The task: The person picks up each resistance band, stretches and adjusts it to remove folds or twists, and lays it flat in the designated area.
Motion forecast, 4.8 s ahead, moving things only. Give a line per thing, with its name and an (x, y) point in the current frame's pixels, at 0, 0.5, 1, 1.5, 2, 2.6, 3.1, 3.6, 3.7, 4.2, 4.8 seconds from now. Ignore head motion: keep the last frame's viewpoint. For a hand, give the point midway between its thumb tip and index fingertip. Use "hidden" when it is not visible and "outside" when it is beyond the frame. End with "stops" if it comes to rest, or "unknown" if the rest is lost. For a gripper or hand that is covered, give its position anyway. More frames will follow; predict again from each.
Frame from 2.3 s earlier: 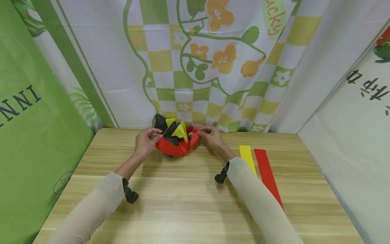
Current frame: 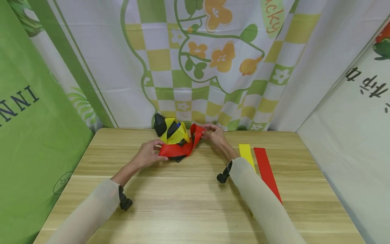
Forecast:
red resistance band: (182, 150) (181, 146) (183, 143) (184, 142) (183, 143) (180, 140) (180, 142) (182, 138) (183, 137) (184, 135) (185, 143)
left hand: (170, 152) (165, 146) (161, 139) (162, 135) (161, 138) (157, 135) (157, 138) (158, 138) (158, 137) (160, 131) (166, 131)
right hand: (204, 130) (206, 127) (208, 125) (207, 125) (209, 126) (209, 128) (211, 127) (212, 130) (212, 129) (213, 128) (217, 126)

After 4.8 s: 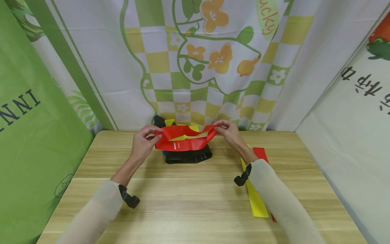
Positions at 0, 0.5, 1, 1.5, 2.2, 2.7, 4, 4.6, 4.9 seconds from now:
red resistance band: (185, 144) (186, 144) (186, 145) (188, 144) (195, 138) (198, 141) (201, 139) (203, 141) (205, 141)
left hand: (165, 133) (162, 128) (161, 131) (163, 133) (173, 141) (182, 149) (193, 148) (196, 143) (199, 144)
right hand: (216, 127) (218, 128) (219, 128) (221, 125) (225, 121) (227, 119) (224, 117) stops

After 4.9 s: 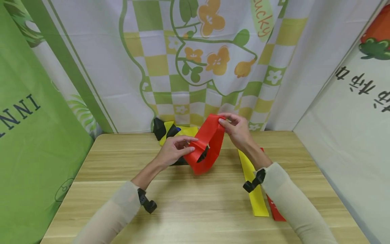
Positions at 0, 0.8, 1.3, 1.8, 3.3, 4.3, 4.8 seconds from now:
red resistance band: (204, 142) (207, 148) (205, 145) (202, 143) (207, 138) (220, 151) (229, 161)
left hand: (199, 145) (202, 131) (205, 121) (202, 118) (207, 108) (216, 120) (224, 129)
right hand: (220, 119) (215, 131) (212, 138) (210, 142) (211, 156) (228, 169) (235, 178)

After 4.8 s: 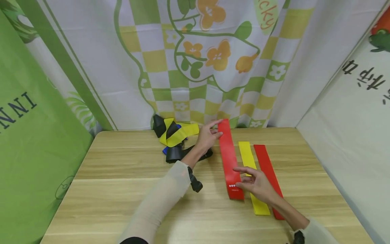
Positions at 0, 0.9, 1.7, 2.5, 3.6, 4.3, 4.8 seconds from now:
red resistance band: (230, 159) (235, 171) (237, 175) stops
left hand: (225, 126) (229, 141) (232, 144) (235, 141) (207, 135) (188, 149) (187, 154)
right hand: (236, 176) (243, 188) (244, 193) (244, 189) (223, 161) (206, 155) (200, 156)

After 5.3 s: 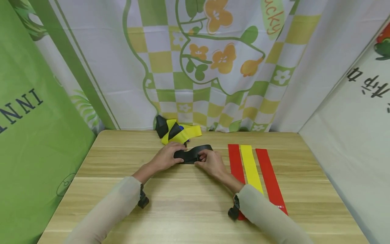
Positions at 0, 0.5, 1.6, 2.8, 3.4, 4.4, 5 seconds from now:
black resistance band: (192, 155) (192, 156) (194, 161) (197, 166) (198, 167) (201, 166) (198, 155)
left hand: (188, 154) (186, 152) (184, 153) (191, 163) (192, 160) (188, 154) (175, 147)
right hand: (199, 159) (202, 158) (212, 155) (214, 158) (216, 158) (217, 157) (225, 158)

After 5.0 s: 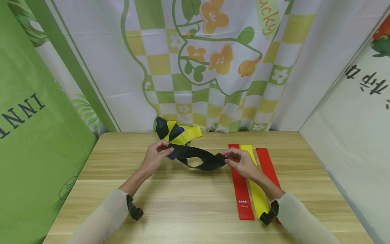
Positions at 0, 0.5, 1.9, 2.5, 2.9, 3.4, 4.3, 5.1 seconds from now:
black resistance band: (198, 156) (198, 156) (201, 153) (201, 156) (201, 153) (202, 151) (206, 151) (211, 157)
left hand: (176, 148) (174, 145) (175, 150) (173, 148) (172, 148) (171, 145) (179, 162) (194, 178)
right hand: (225, 158) (230, 154) (236, 148) (237, 146) (238, 145) (240, 144) (240, 138) (236, 131)

